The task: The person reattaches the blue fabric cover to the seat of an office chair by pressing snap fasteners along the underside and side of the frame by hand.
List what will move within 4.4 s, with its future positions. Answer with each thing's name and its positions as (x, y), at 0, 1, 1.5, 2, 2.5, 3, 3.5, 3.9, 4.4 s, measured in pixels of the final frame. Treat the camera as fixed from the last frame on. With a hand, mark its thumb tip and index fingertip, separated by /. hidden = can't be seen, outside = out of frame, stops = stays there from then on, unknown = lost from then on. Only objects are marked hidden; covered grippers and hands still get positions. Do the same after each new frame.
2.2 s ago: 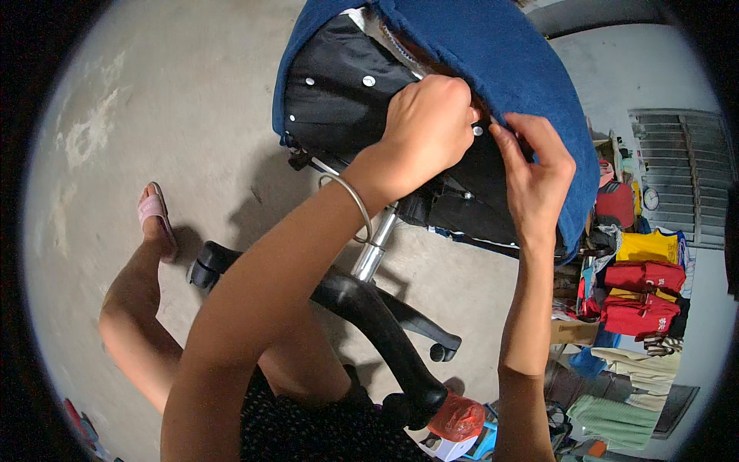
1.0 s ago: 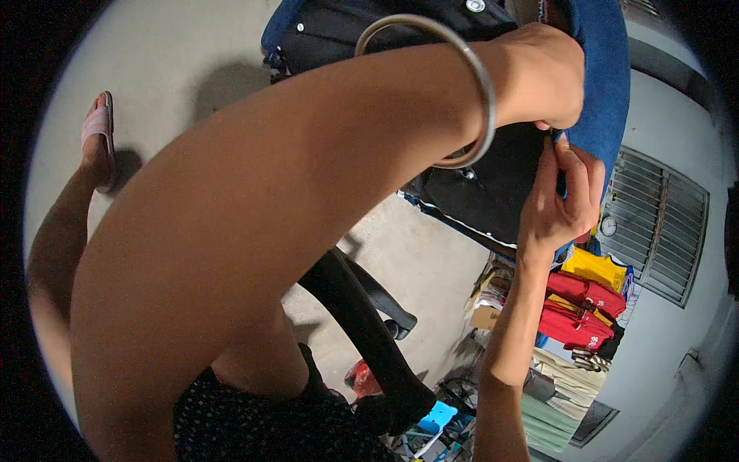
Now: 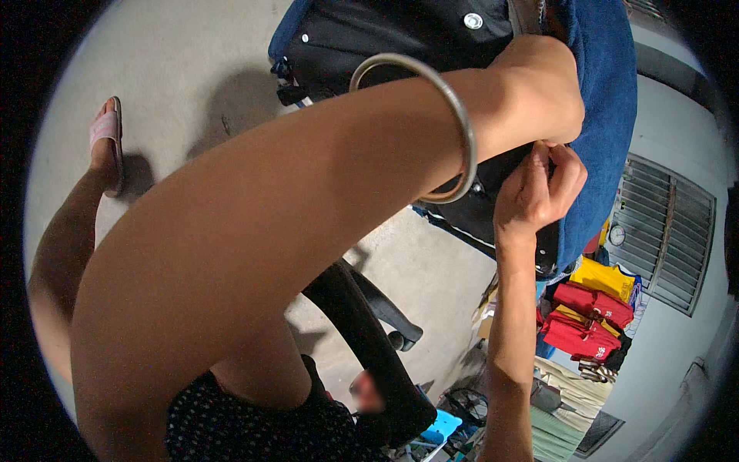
blue fabric chair cover: (605, 98) (600, 61) (598, 58) (597, 60) (604, 58) (611, 45) (607, 48) (596, 50) (591, 54)
left hand: (539, 125)/(537, 110) (541, 97)/(527, 95) (544, 94)/(531, 96) (540, 95)/(527, 98) (537, 95)/(535, 107) (545, 113)/(547, 111) (549, 113)/(545, 107) (540, 99)/(533, 95) (533, 94)/(524, 94)
right hand: (539, 142)/(541, 133) (558, 130)/(583, 120) (557, 130)/(586, 118) (560, 129)/(581, 116) (550, 142)/(564, 132) (567, 155)/(574, 147) (561, 142)/(569, 136) (555, 133)/(574, 114) (554, 124)/(567, 110)

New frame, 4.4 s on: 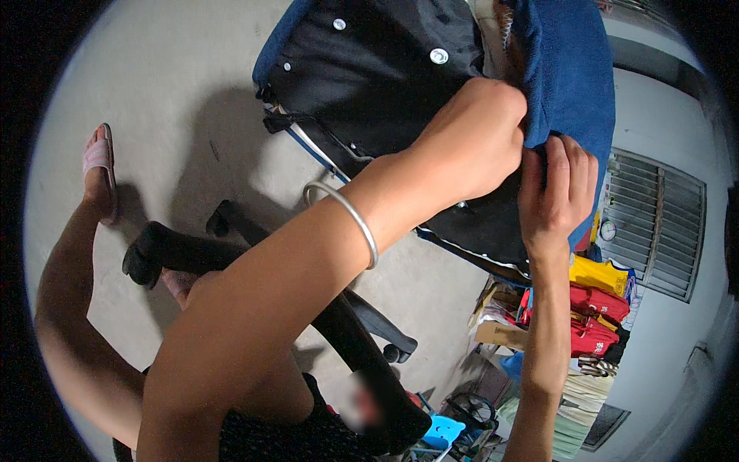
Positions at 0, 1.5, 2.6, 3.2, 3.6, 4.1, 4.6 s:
blue fabric chair cover: (570, 81) (565, 89) (581, 86) (577, 84) (574, 79) (573, 83) (554, 96)
left hand: (515, 125)/(506, 124) (515, 129)/(509, 130) (522, 130)/(515, 125) (519, 130)/(511, 129) (523, 140)/(516, 144) (520, 139)/(520, 145) (502, 133)/(505, 119)
right hand: (535, 150)/(547, 137) (533, 156)/(559, 148) (540, 176)/(551, 170) (545, 161)/(555, 156) (539, 168)/(559, 139) (543, 161)/(554, 137) (554, 204)/(568, 196)

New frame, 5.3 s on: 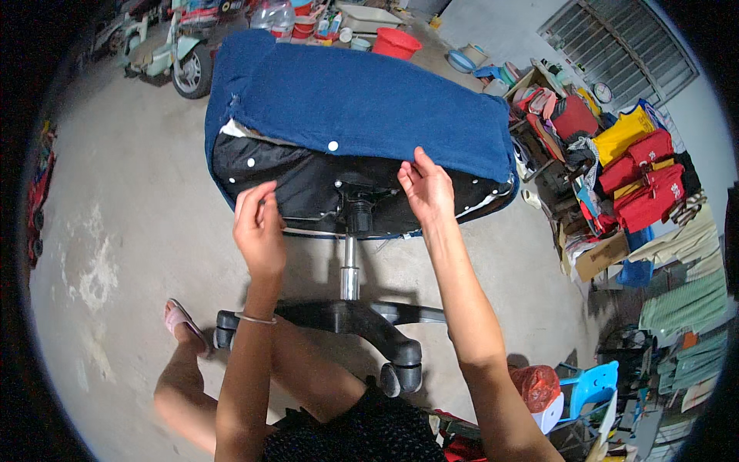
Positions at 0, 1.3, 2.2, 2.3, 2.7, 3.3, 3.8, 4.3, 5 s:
blue fabric chair cover: (364, 102) (387, 107) (396, 107) (393, 105) (397, 104) (393, 100) (396, 105) stops
left hand: (271, 198)/(275, 186) (477, 178)/(497, 167) (468, 173)/(469, 167) (467, 171)/(468, 166) (471, 172)/(471, 167) (481, 165)/(480, 163) (465, 175)/(472, 172) (467, 172)/(471, 166) (470, 177)/(473, 171)
right hand: (420, 148)/(418, 158) (480, 192)/(473, 186) (452, 179)/(454, 180) (462, 187)/(475, 184) (479, 182)/(484, 180) (478, 184)/(489, 176) (467, 194)/(466, 193) (426, 171)/(436, 184) (441, 199)/(432, 196)

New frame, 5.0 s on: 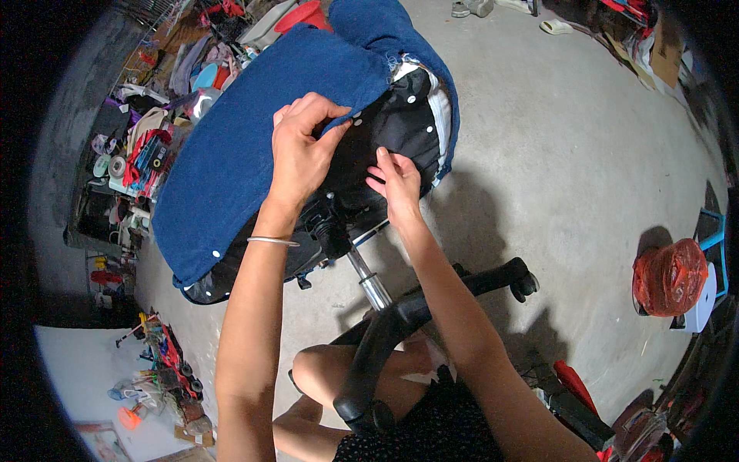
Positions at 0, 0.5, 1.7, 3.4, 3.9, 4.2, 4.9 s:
blue fabric chair cover: (246, 136) (256, 134) (262, 130) (253, 141) (265, 145) (265, 161) (273, 152)
left hand: (344, 125)/(338, 116) (349, 138)/(349, 134) (347, 124)/(358, 139) (348, 133)/(357, 161) (367, 122)/(375, 147) (381, 115)/(387, 142) (355, 207)/(369, 196)
right hand: (374, 154)/(376, 151) (366, 124)/(358, 140) (364, 118)/(374, 138) (393, 155)/(384, 164) (465, 127)/(467, 129) (472, 131)/(470, 135) (456, 135)/(454, 141)

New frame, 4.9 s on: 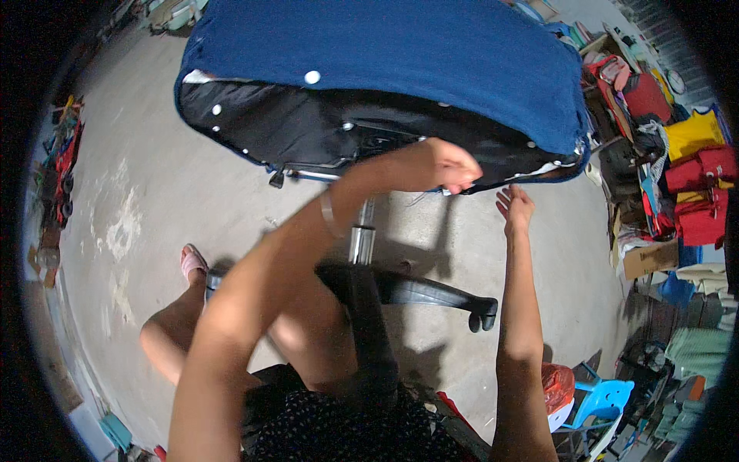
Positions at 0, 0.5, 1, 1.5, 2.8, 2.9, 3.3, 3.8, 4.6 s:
blue fabric chair cover: (404, 52) (289, 48) stops
left hand: (471, 178)/(475, 179) (241, 218)/(248, 220) (238, 238)/(245, 236) (245, 254)/(245, 253) (175, 263)/(174, 256) (178, 270)/(175, 258) (184, 277)/(182, 264) (186, 278)/(181, 257) (192, 275)/(187, 258)
right hand: (514, 185)/(506, 186) (416, 237)/(411, 243) (387, 246)/(385, 249) (389, 247)/(387, 251) (367, 203)/(378, 196) (380, 191)/(391, 190) (388, 194)/(386, 195) (381, 211)/(380, 213) (359, 192)/(370, 199)

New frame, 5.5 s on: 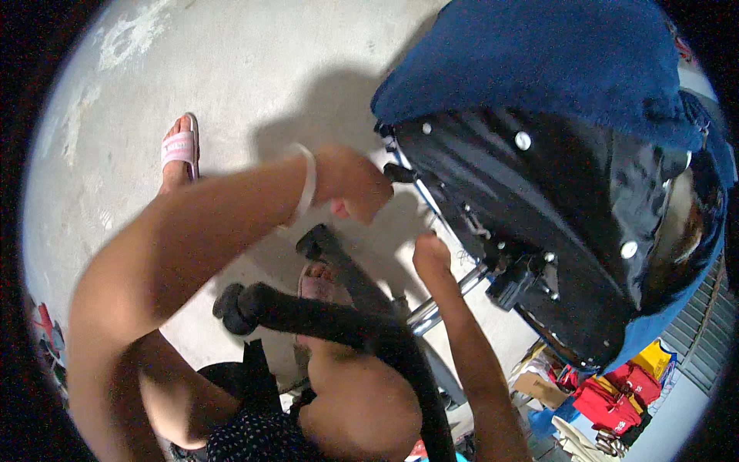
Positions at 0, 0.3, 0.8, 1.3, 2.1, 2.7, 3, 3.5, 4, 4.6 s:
small metal fastener: hidden hidden (404, 234) (410, 224) (413, 225) (418, 229) (415, 223) (422, 215) (418, 218) (412, 223)
left hand: (354, 218)/(346, 215) (395, 229)/(386, 228) (414, 226)/(411, 228) (407, 229)/(409, 228) (408, 225)/(408, 225) (413, 227)/(414, 229) (417, 218)/(410, 223) stops
right hand: (417, 248)/(418, 246) (418, 241)/(414, 247) (407, 237)/(402, 240) (414, 223)/(417, 223) (420, 225)/(423, 226) (427, 225)/(428, 226) (424, 225)/(425, 225) (429, 221)/(432, 220) (425, 222)/(426, 221) (426, 224)/(422, 223)

